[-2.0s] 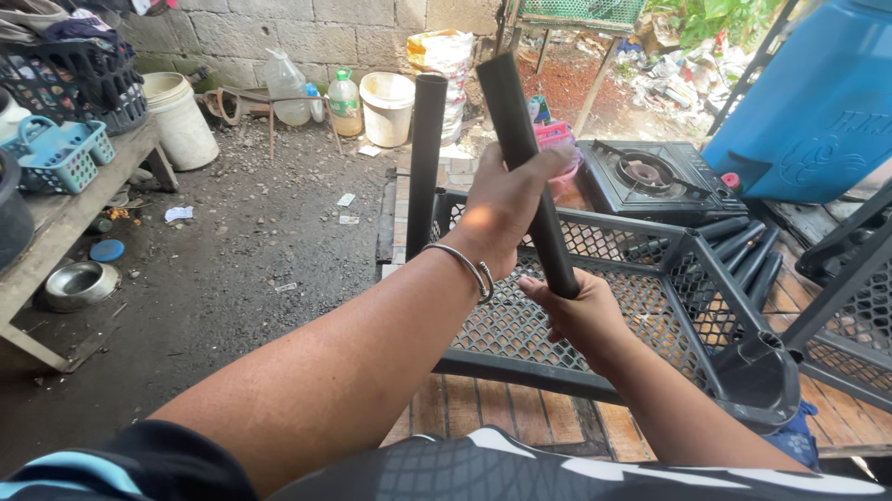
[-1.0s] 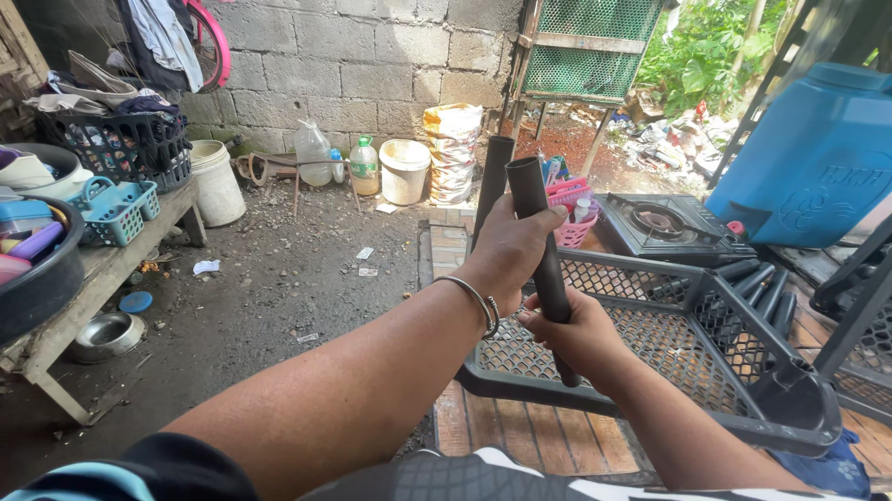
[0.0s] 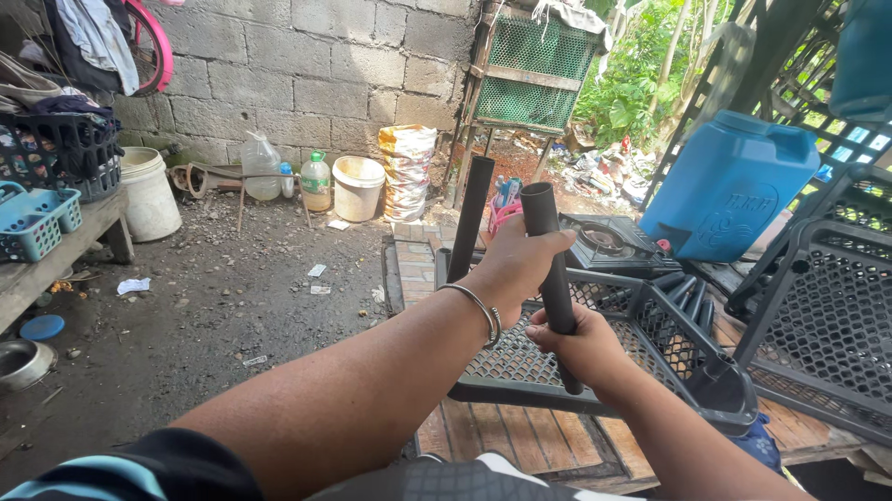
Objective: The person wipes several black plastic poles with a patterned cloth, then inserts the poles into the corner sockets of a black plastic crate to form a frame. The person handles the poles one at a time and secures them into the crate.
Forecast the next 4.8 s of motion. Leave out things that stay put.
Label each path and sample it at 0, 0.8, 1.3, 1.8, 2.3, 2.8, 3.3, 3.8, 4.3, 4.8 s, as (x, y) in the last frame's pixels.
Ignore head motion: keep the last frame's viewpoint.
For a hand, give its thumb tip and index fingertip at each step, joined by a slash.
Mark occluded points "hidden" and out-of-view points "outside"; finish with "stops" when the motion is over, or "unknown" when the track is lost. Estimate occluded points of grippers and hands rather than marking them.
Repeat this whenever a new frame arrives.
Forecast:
black plastic pole: (553, 284) (556, 276) (545, 279) (602, 300) (660, 277) (739, 256) (692, 257) (668, 246) (652, 243) (651, 248)
left hand: (572, 233)/(561, 238) (568, 227)/(555, 227) (561, 179)/(547, 206) (604, 221)/(591, 214) (587, 201)/(578, 206) (624, 295)/(601, 285) (578, 370)/(577, 328) (574, 379)/(572, 330) (577, 375)/(576, 330) (580, 373)/(578, 329)
right hand: (529, 331)/(535, 327) (538, 325)/(547, 322) (512, 326)/(541, 342) (578, 319)/(588, 309) (635, 288)/(644, 283) (703, 260)/(725, 251) (673, 259)/(689, 250) (659, 244)/(666, 237) (650, 240)/(648, 237) (642, 248)/(647, 244)

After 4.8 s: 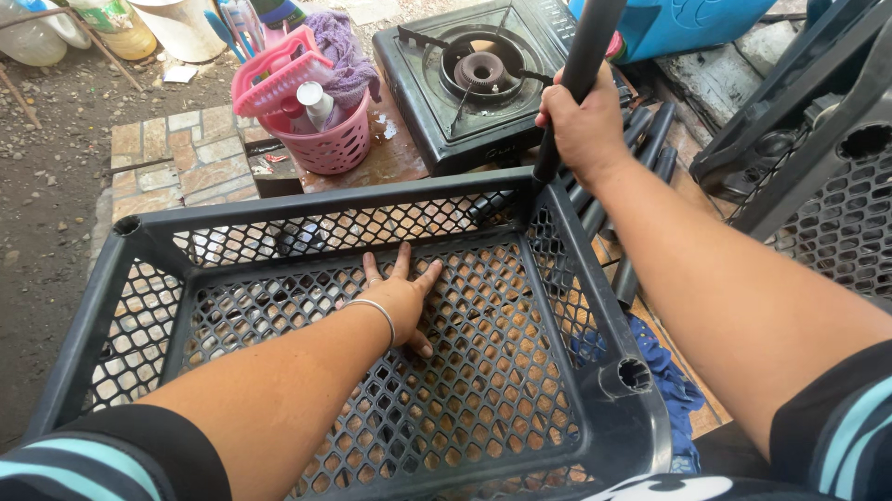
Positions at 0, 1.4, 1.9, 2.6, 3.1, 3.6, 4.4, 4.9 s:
black plastic pole: (578, 72) (583, 78) (584, 89) (590, 93) (581, 87) stops
black plastic pole: (644, 223) (644, 223) (644, 223) (644, 223) (644, 223) (662, 232) outside outside
left hand: (430, 360)/(443, 263) (434, 362)/(444, 266) (433, 362)/(445, 266) (428, 364)/(443, 267) (423, 362)/(437, 263) (425, 363)/(440, 263) (513, 400)/(475, 266) outside/(457, 452)
right hand: (549, 90)/(560, 78) (540, 95)/(557, 106) (537, 84)/(548, 104) (541, 90)/(547, 107) (602, 262)/(636, 229) (655, 236)/(666, 214) outside outside

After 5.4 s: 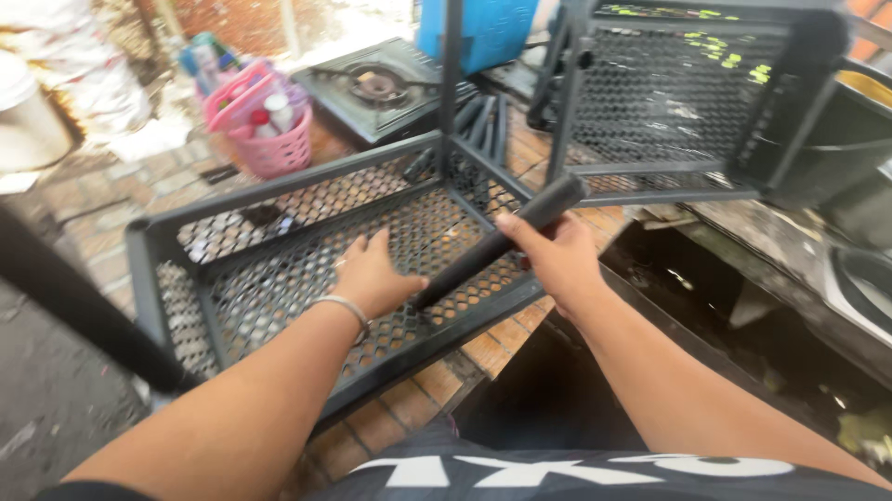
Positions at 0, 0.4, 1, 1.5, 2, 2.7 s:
black plastic pole: (499, 242) (478, 181) (475, 166) (435, 162) (424, 166) (430, 171)
left hand: (427, 285)/(381, 227) (452, 271)/(428, 267) (432, 265)/(403, 254) (404, 270)/(368, 257) (395, 282)/(361, 274) (399, 280)/(365, 258)
right hand: (505, 220)/(519, 217) (471, 162)/(475, 170) (479, 133)/(481, 134) (436, 130)/(442, 128) (417, 134)/(427, 132) (420, 146)/(418, 155)

